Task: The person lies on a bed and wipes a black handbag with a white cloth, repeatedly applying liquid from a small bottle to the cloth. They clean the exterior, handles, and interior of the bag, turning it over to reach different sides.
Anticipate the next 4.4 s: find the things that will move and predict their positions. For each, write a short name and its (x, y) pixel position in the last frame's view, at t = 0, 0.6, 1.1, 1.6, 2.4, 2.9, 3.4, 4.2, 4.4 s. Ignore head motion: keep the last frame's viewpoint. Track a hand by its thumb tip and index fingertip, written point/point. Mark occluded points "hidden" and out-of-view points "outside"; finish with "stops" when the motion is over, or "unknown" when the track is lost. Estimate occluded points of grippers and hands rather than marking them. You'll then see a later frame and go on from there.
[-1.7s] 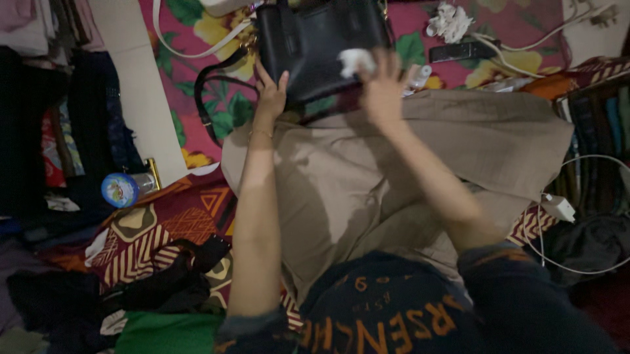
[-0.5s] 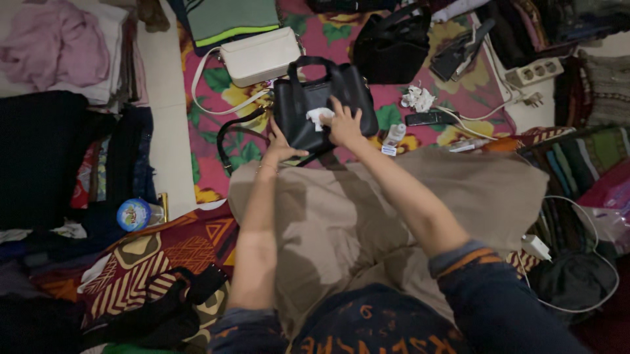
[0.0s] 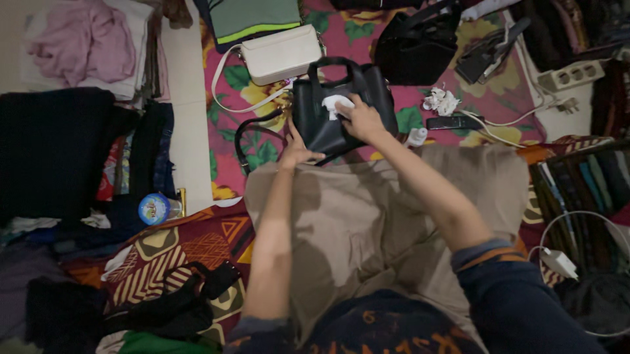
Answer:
white wiping cloth: (337, 105) (339, 103) (339, 103) (339, 103) (339, 103) (335, 100) (326, 117) (337, 90) (327, 115)
right hand: (347, 124)/(339, 106) (368, 96)/(362, 86) (367, 99)/(363, 89) (366, 100)/(358, 86) (367, 102)/(360, 85) (337, 120)/(333, 100) (322, 138)/(324, 115) (327, 105)/(335, 86) (322, 135)/(327, 113)

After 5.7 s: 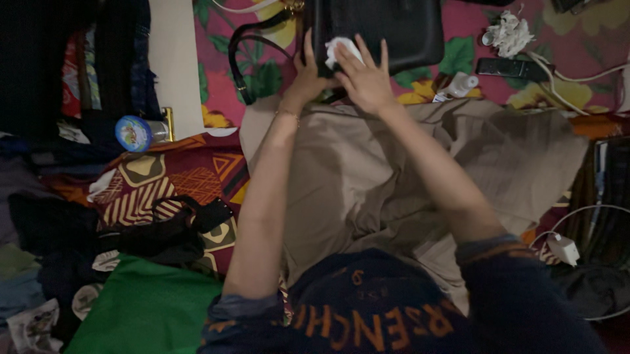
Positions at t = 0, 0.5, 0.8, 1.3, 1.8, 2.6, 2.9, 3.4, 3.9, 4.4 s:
black handbag with shoulder strap: (372, 28) (379, 40) (376, 44) (382, 52) (384, 57) (379, 31) (375, 29) (379, 26) (381, 17) (379, 13)
white wiping cloth: (342, 52) (351, 80) (335, 68) (327, 54) (332, 82) (390, 43) (408, 40) (345, 51) (342, 53) (398, 22)
left hand: (341, 85)/(308, 35) (315, 36)/(314, 26) (317, 49)/(302, 14) (318, 49)/(303, 17) (323, 61)/(310, 28) (332, 53)/(315, 23) (325, 46)/(310, 22) (328, 49)/(309, 20) (324, 31)/(299, 3) (350, 59)/(341, 14)
right hand: (339, 76)/(337, 48) (364, 114)/(348, 80) (362, 90)/(333, 68) (319, 67)/(323, 50) (324, 105)/(318, 97) (389, 67)/(389, 38) (404, 74)/(406, 41) (354, 81)/(344, 53) (350, 81)/(341, 48) (391, 47)/(399, 16)

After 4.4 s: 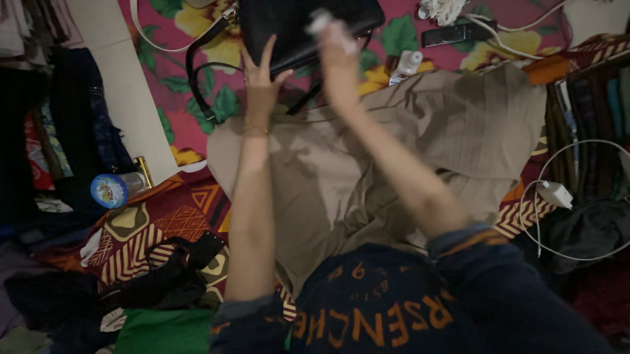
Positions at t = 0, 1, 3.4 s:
black handbag with shoulder strap: (307, 24) (311, 11) (287, 141)
white wiping cloth: (327, 28) outside hidden
left hand: (293, 72)/(271, 34) (275, 46)/(263, 25) (234, 127)/(229, 113)
right hand: (329, 52)/(327, 22) (342, 45)/outside (322, 61)/(326, 67)

